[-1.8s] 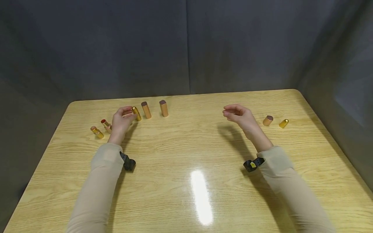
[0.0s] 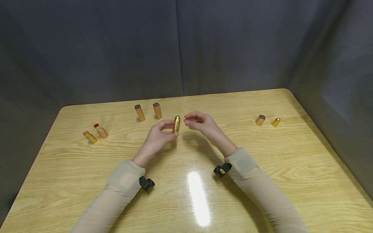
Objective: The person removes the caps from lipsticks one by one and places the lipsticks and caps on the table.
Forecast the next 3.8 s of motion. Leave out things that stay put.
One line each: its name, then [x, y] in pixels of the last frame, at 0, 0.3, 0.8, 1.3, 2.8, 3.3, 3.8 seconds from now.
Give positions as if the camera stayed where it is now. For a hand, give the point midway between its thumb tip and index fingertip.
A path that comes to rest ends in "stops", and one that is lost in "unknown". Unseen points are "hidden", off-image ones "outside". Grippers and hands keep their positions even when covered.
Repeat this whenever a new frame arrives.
gold lipstick tube: [175, 131] [179, 131] [181, 130] [183, 133] [185, 133] [188, 132] [175, 128]
gold bullet-shaped lipstick cap: [177, 121] [181, 122] [185, 120] [185, 119] [188, 119] [192, 115] [196, 114]
left hand: [178, 127] [181, 129] [185, 127] [186, 128] [188, 126] [190, 128] [178, 122]
right hand: [186, 120] [183, 121] [185, 121] [185, 120] [189, 119] [193, 114] [196, 111]

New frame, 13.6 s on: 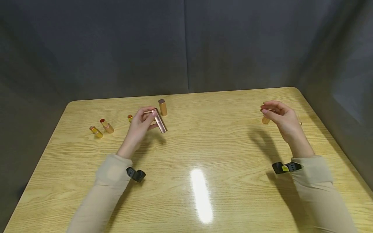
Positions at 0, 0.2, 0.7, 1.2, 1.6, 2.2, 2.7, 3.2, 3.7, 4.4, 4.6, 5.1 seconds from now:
rose-gold lipstick tube: hidden [166, 131] [174, 135] [181, 137] [184, 139] [186, 140] [188, 140] [189, 138] [190, 138] [190, 137] [190, 137] [186, 132]
rose-gold lipstick cap: hidden [161, 118] [171, 122] [180, 124] [187, 126] [190, 127] [191, 127] [192, 124] [194, 123] [196, 120] [197, 119] [203, 112]

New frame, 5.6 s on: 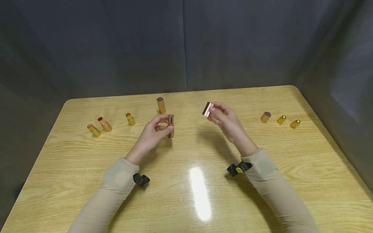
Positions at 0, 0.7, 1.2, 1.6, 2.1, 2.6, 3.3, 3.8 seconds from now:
rose-gold lipstick tube: [171, 127] [157, 124] [148, 122] [137, 122] [129, 124] [125, 127] stops
rose-gold lipstick cap: [207, 109] [218, 106] [227, 105] [235, 104] [241, 106] [245, 108] [253, 109] [256, 110]
left hand: [174, 121] [160, 118] [151, 116] [140, 116] [131, 119] [128, 121] stops
right hand: [210, 107] [220, 104] [227, 103] [235, 102] [240, 104] [244, 106] [252, 108] [255, 109]

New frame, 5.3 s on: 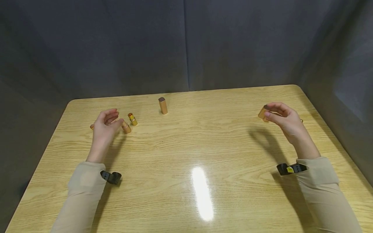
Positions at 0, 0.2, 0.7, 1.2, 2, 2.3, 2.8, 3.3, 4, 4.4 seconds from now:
rose-gold lipstick cap: [263, 112] [264, 113] [266, 117] [270, 120] [273, 125] [273, 127] [272, 129] stops
left hand: [124, 114] [128, 112] [144, 109] [153, 108] [155, 106] [157, 105] [160, 105] [163, 104] stops
right hand: [262, 111] [262, 112] [263, 116] [267, 119] [269, 124] [270, 125] [269, 127] [268, 128] [268, 127] [273, 125]

